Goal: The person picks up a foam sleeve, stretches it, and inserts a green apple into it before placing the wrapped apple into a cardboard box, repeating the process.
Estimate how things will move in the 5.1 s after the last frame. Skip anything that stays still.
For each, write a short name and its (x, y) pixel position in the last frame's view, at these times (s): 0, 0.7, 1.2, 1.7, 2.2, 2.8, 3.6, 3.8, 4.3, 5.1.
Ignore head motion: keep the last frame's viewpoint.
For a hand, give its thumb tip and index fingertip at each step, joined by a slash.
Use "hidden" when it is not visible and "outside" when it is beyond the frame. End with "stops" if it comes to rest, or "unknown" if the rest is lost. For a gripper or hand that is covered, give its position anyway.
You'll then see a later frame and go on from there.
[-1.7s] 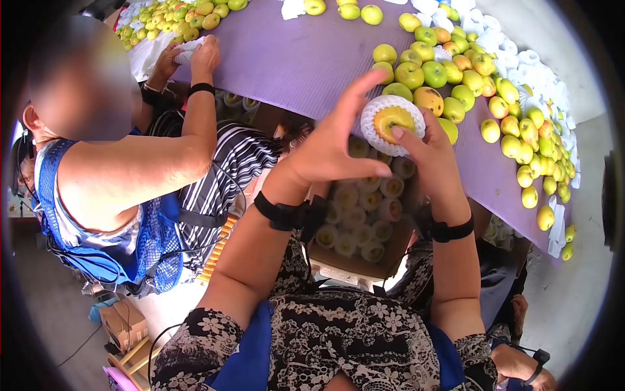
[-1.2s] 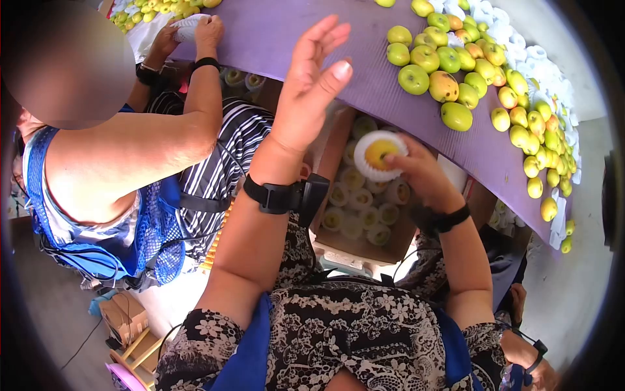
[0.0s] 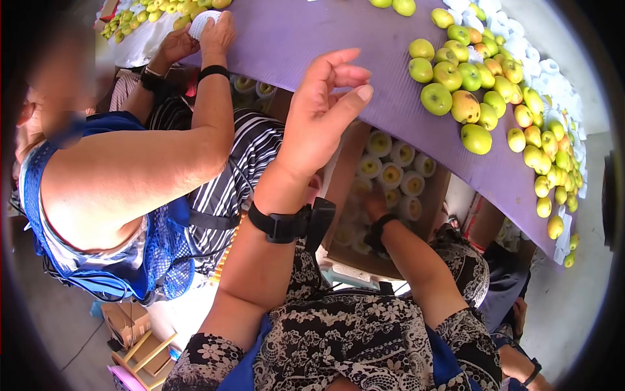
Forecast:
white foam net sleeve: (476, 56) (476, 56) (477, 53) (484, 44) (455, 124) (446, 125) (417, 123) (427, 99) (449, 137) (463, 174)
left hand: (361, 89)/(358, 54) (378, 84)/(373, 54) (379, 80)/(373, 55) (385, 82)/(379, 56) (433, 121)/(437, 95) (433, 118)/(427, 106) (409, 103)/(404, 96) (412, 95)/(400, 81) (437, 160)/(444, 137) (449, 204)/(450, 192)
right hand: (358, 189)/(366, 182) (374, 198)/(378, 193) (486, 61)/(487, 63) (496, 51)/(489, 45) (482, 144)/(470, 119) (480, 118)/(463, 110) (448, 148)/(452, 136) (458, 153)/(450, 113) (457, 148)/(468, 111) (505, 134)/(484, 149)

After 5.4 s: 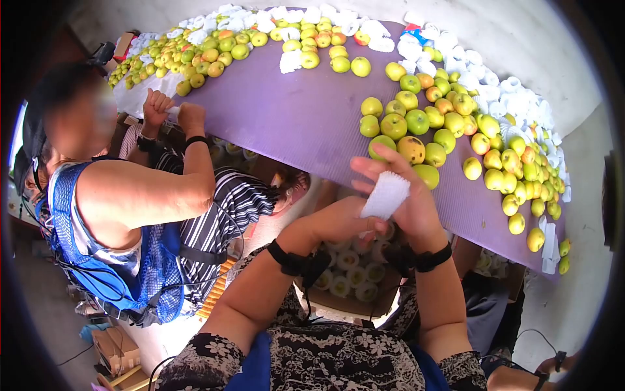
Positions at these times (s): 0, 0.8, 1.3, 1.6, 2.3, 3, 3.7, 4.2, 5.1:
white foam net sleeve: (386, 196) (395, 199) (350, 241) (389, 209) (340, 162) (341, 173) (345, 168) (351, 179) (362, 160)
green apple: (435, 154) (435, 154) (435, 154) (435, 154) (435, 154) (435, 154) (453, 145) (367, 194) (383, 184)
left hand: (386, 227)/(382, 230) (378, 233)/(384, 213) (372, 241)/(382, 226) (378, 227)/(379, 221) (359, 174)/(362, 166) (347, 157)/(352, 155) (356, 176)/(357, 161) (357, 174)/(358, 160) (346, 162)/(344, 156)
right hand: (403, 169)/(375, 166) (412, 171)/(395, 187) (346, 240)/(335, 228) (372, 207)/(364, 218) (362, 193)/(369, 167) (444, 161)/(449, 150) (468, 150)/(462, 141) (360, 184)/(359, 180) (371, 186)/(375, 170)

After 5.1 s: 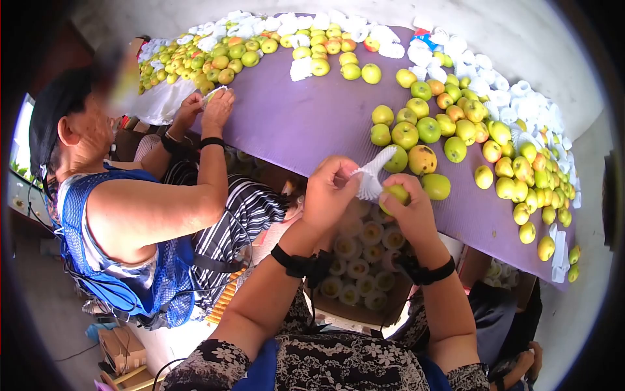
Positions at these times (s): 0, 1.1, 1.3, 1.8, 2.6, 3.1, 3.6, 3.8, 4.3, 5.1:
white foam net sleeve: (373, 174) (357, 162) (362, 169) (354, 161) (356, 168) (360, 169) (379, 164) (381, 161) (388, 162) (360, 165)
green apple: (394, 198) (378, 191) (387, 187) (396, 181) (377, 193) (382, 191) (388, 187) (388, 182) (399, 178) (367, 177)
left hand: (357, 176)/(354, 170) (357, 176)/(358, 173) (348, 166)/(347, 164) (339, 160)/(335, 156) (357, 177)/(361, 176) (358, 177)/(361, 176) (376, 199)/(376, 192) (372, 195)/(365, 178) (377, 205)/(375, 196) (356, 183)/(382, 168)
right hand: (382, 200)/(386, 184) (385, 201)/(383, 171) (395, 194)/(390, 168) (405, 191)/(396, 159) (379, 195)/(380, 169) (384, 199)/(385, 172) (377, 204)/(388, 168) (383, 195)/(393, 163) (396, 193)/(408, 160) (384, 194)/(390, 169)

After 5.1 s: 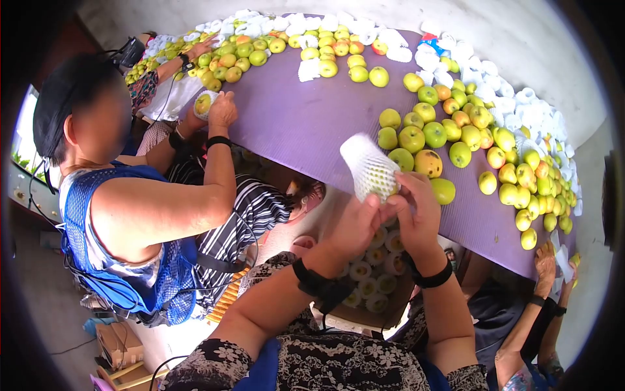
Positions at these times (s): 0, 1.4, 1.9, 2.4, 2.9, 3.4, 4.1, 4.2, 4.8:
white foam net sleeve: (370, 169) (399, 158) (394, 163) (379, 174) (380, 193) (384, 198) (387, 201) (385, 202) (373, 191)
green apple: (377, 181) (399, 170) (396, 173) (379, 190) (369, 197) (374, 199) (392, 206) (391, 205) (374, 191)
left hand: (367, 187)/(391, 172) (381, 189)/(385, 179) (375, 195)/(376, 193) (385, 210)/(383, 165) (377, 212)/(373, 169) (372, 209)/(382, 176) (392, 224)/(374, 172) (391, 225)/(376, 176) (386, 229)/(357, 167)
right hand: (392, 198)/(399, 174) (400, 185)/(420, 161) (396, 187)/(411, 154) (388, 206)/(401, 179) (416, 213)/(411, 200) (408, 217)/(403, 203) (387, 230)/(389, 194) (383, 230)/(391, 189) (405, 193)/(404, 186)

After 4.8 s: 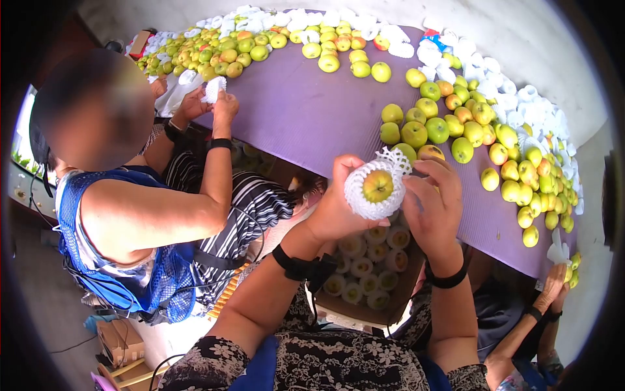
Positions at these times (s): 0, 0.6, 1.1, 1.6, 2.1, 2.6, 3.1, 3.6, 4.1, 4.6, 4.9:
white foam net sleeve: (376, 186) (362, 174) (364, 171) (359, 172) (364, 206) (359, 257) (343, 266) hidden hidden hidden hidden
green apple: (377, 187) (364, 168) (368, 167) (364, 167) (365, 205) (359, 257) (343, 266) hidden hidden hidden hidden
left hand: (389, 225)/(360, 162) (380, 213)/(345, 147) (382, 191)/(346, 154) (384, 195)/(339, 149) (361, 248)/(373, 181) (284, 167)/(313, 142) (313, 165)/(314, 143) (334, 165)/(328, 139) (345, 148)/(342, 130) (364, 143)/(364, 134) (372, 142)/(374, 135)
right hand: (409, 189)/(409, 181) (394, 207)/(398, 199) (382, 200)/(385, 189) (403, 187)/(413, 153) (377, 205)/(375, 184) (362, 256)/(359, 253) (343, 267)/(352, 255) (345, 268)/(350, 257) (446, 147)/(428, 148) (495, 89)/(492, 85) (485, 89)/(483, 89)

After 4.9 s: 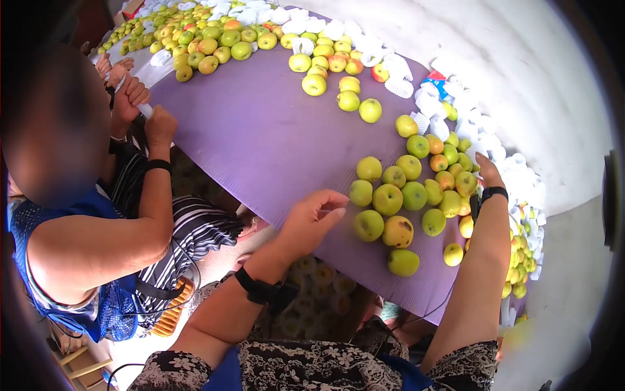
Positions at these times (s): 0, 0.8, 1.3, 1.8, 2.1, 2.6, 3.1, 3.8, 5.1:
white foam net sleeve: (478, 153) (324, 202) (314, 199) (283, 197) (293, 208) (305, 259) (304, 295) (286, 237) (355, 299)
white foam net sleeve: (420, 122) (417, 122) (412, 124) (406, 125) (336, 176) (341, 173) stops
left hand: (341, 212)/(345, 202) (330, 218)/(327, 184) (318, 211)/(307, 183) (287, 203)/(267, 182) (291, 206)/(287, 193) (289, 248)/(288, 230) (270, 256)/(304, 254) (277, 264)/(272, 212) (350, 313)/(368, 287)
right hand: (476, 155)/(474, 152) (416, 116)/(412, 116) (419, 127)/(423, 128) (423, 138)/(417, 132) (334, 226)/(332, 191) (321, 276)/(326, 235) (339, 311)/(335, 274) (523, 313)/(541, 278) (372, 308)/(384, 288)

